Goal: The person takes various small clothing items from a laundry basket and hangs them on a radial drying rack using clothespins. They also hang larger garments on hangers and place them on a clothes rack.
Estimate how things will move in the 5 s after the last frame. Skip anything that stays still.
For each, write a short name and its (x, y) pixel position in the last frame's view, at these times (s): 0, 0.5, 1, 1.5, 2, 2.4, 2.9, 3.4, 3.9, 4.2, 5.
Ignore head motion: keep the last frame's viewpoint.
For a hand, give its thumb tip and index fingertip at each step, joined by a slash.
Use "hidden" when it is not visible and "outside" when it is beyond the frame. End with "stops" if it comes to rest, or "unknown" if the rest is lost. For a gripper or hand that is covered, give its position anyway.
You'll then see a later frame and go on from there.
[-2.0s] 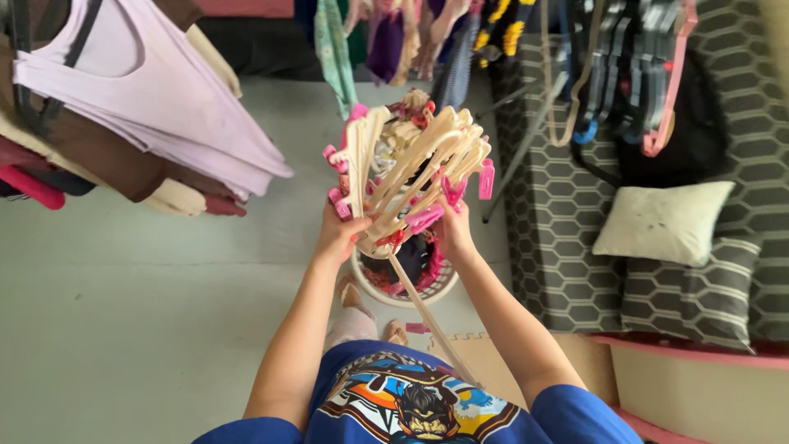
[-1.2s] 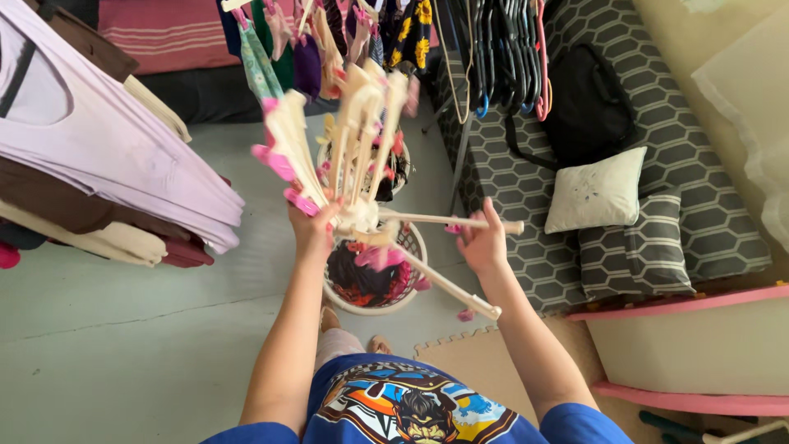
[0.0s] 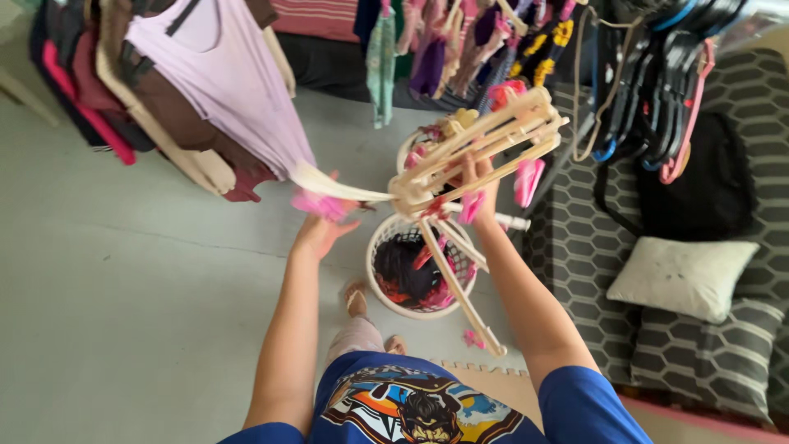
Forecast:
cream radial drying rack with pink clothespins: (425, 185) (419, 199) (414, 205) (411, 231) (405, 251) (391, 254) (385, 240) (335, 186) (349, 124) (361, 93) (320, 109)
left hand: (346, 200)/(346, 183) (379, 232)/(390, 220) (381, 179)/(380, 170) (410, 199)/(418, 196) (404, 198)/(415, 229) (391, 191)/(411, 194) (390, 180)/(401, 180) (367, 130)/(367, 124) (337, 33)/(327, 36) outside (433, 209)/(435, 199)
right hand: (467, 155)/(461, 154) (430, 171)/(428, 172) (421, 207)/(429, 194) (415, 223)/(415, 212) (409, 258)/(405, 240) (401, 253)/(399, 241) (401, 267)/(393, 195) (459, 219)/(458, 199) (504, 228)/(505, 216) (463, 223)/(463, 209) (464, 234)/(462, 234)

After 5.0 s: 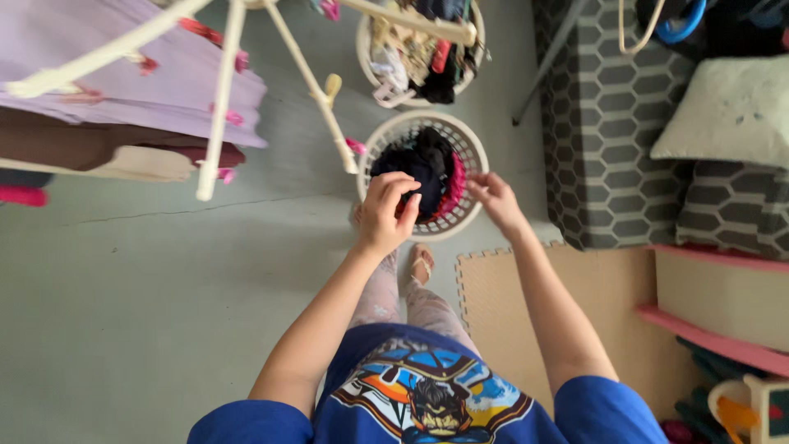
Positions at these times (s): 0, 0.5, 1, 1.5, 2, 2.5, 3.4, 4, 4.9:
navy garment with light blue trim: (413, 173) (413, 173) (409, 178) (412, 179) (405, 178) (423, 215) (493, 204) (481, 288) (134, 322)
left hand: (415, 194)/(413, 184) (400, 240)/(394, 231) (415, 212)/(430, 190) (388, 202)/(386, 184) (378, 177)/(394, 171) (411, 234)/(411, 219) (372, 198)/(401, 188) (420, 268)/(401, 251) (156, 225)/(160, 222)
right hand: (470, 184)/(468, 180) (443, 238)/(446, 239) (422, 222)/(435, 213) (419, 217)/(426, 211) (425, 203)/(436, 183) (463, 209)/(461, 202) (614, 186)/(597, 166) (511, 242)/(524, 222) (272, 295)/(253, 266)

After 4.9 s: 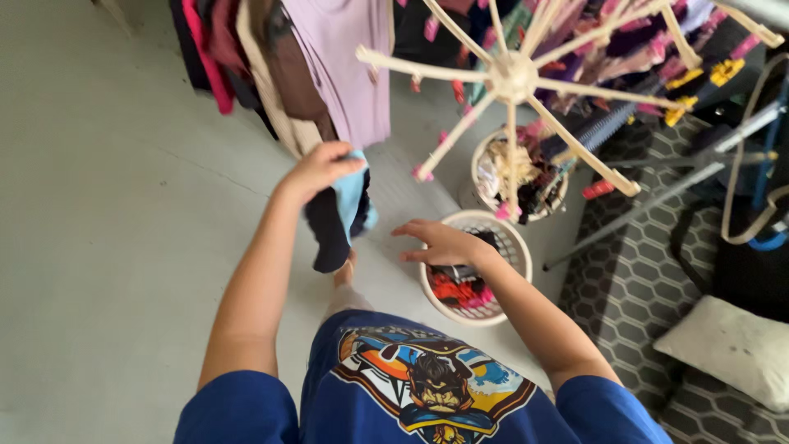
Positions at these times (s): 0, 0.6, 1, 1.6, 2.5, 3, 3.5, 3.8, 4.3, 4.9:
cream radial drying rack with pink clothespins: (513, 76) (513, 76) (513, 76) (522, 96) (513, 93) (494, 80) (493, 96) (497, 92) (519, 110) (521, 110)
navy garment with light blue trim: (339, 212) (343, 139) (393, 182) (385, 101) (368, 93) (367, 140) (372, 123) (381, 108) (398, 156) (435, 117)
left hand: (360, 164)/(357, 165) (379, 121)/(386, 116) (384, 12)/outside (380, 78)/(387, 69) (380, 97)/(380, 95) (363, 96)/(369, 102) (354, 91)/(359, 94) (354, 85)/(343, 67) (457, 118)/(459, 104) (470, 116)/(465, 115)
right hand: (406, 259)/(394, 233) (363, 176)/(366, 174) (372, 188)/(380, 188) (381, 127)/(387, 130) (388, 116)/(389, 115) (381, 234)/(392, 218) (434, 198)/(435, 182) (412, 156)/(411, 148) (404, 196)/(419, 194) (454, 146)/(453, 147)

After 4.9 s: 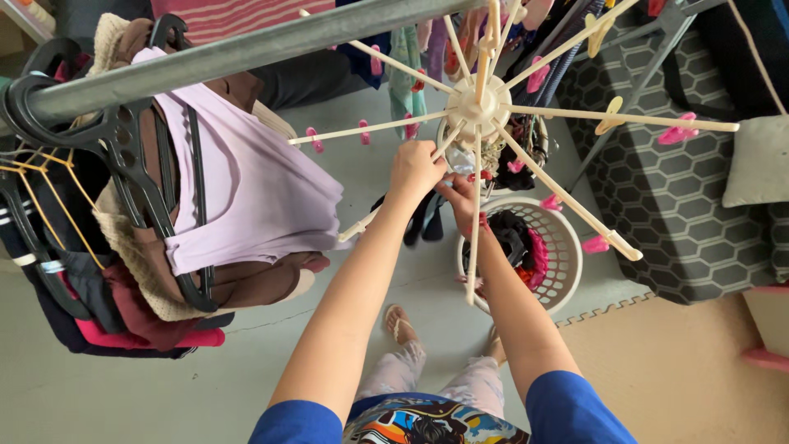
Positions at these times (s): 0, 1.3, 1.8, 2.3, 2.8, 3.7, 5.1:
cream radial drying rack with pink clothespins: (478, 105) (422, 113) stops
navy garment with light blue trim: (425, 212) (334, 192) stops
black shorts with gray waistband: (508, 241) (508, 241) (508, 241) (463, 242) (494, 235) (584, 333) (654, 199)
left hand: (442, 159)/(435, 159) (351, 193)/(346, 182) (484, 258)/(478, 252) (473, 276)/(474, 276) (498, 254)/(493, 250) (538, 284)/(545, 272) (519, 200)/(520, 191)
right hand: (440, 185)/(438, 184) (450, 210)/(449, 203) (527, 259)/(520, 259) (508, 266)/(500, 265) (515, 266)/(513, 262) (740, 314)/(689, 266) (770, 192)/(742, 175)

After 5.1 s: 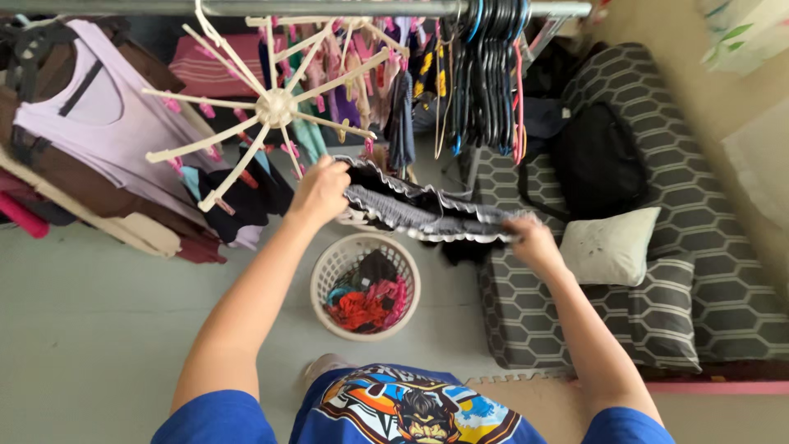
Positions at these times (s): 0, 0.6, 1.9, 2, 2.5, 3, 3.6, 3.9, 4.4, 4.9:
black shorts with gray waistband: (432, 216) (470, 266) (469, 337) (464, 338) (433, 280) (378, 245) (280, 245) (241, 232) (161, 217) (115, 234)
beige wire hanger: (441, 99) (441, 99) (439, 135) (432, 127) (422, 137) (280, 123) (233, 223) (279, 238) (119, 213) (97, 199)
left hand: (343, 195)/(346, 190) (461, 246)/(479, 185) (452, 127)/(444, 106) (450, 122)/(447, 109) (434, 114)/(436, 107) (294, 159)/(294, 153) (136, 186)/(151, 180) (241, 192)/(252, 187) (117, 173)/(121, 171) (91, 171)/(70, 168)
right hand: (518, 236)/(502, 221) (492, 217)/(472, 222) (496, 331)/(496, 317) (497, 332)/(497, 317) (465, 279)/(466, 256) (411, 205)/(402, 177) (317, 146)/(284, 128) (266, 115)/(253, 99) (311, 141)/(314, 132) (222, 108)/(216, 94)

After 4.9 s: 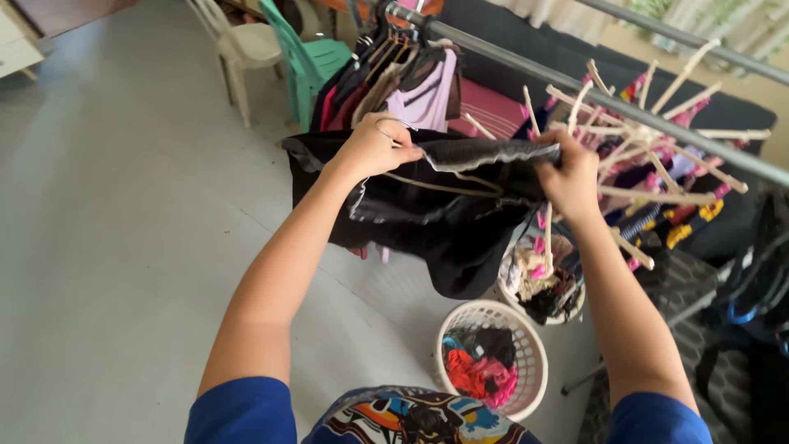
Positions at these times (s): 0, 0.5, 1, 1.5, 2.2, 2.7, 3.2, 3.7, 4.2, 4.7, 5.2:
black shorts with gray waistband: (425, 210) (406, 195) (408, 185) (416, 198) (322, 201) (421, 151) (402, 126) (389, 132) (389, 132) hidden hidden
beige wire hanger: (425, 179) (410, 165) (398, 140) (397, 153) (337, 133) (425, 95) (399, 77) (399, 55) hidden hidden hidden
left hand: (421, 156)/(408, 147) (411, 149)/(400, 144) (411, 124)/(401, 101) (377, 180)/(370, 175) (319, 142)/(302, 144) (415, 124)/(411, 109) (387, 104)/(380, 89) (400, 107)/(394, 77) (551, 237)/(554, 229) (466, 366)/(465, 362) (451, 393)/(452, 388)
right hand: (536, 155)/(539, 144) (519, 160)/(528, 146) (445, 133)/(449, 125) (446, 143)/(450, 142) (389, 142)/(399, 113) (449, 80)/(458, 50) (453, 68)/(442, 35) (447, 124)/(451, 82) (617, 272)/(634, 258) (493, 371)/(498, 364) (465, 397)/(469, 393)

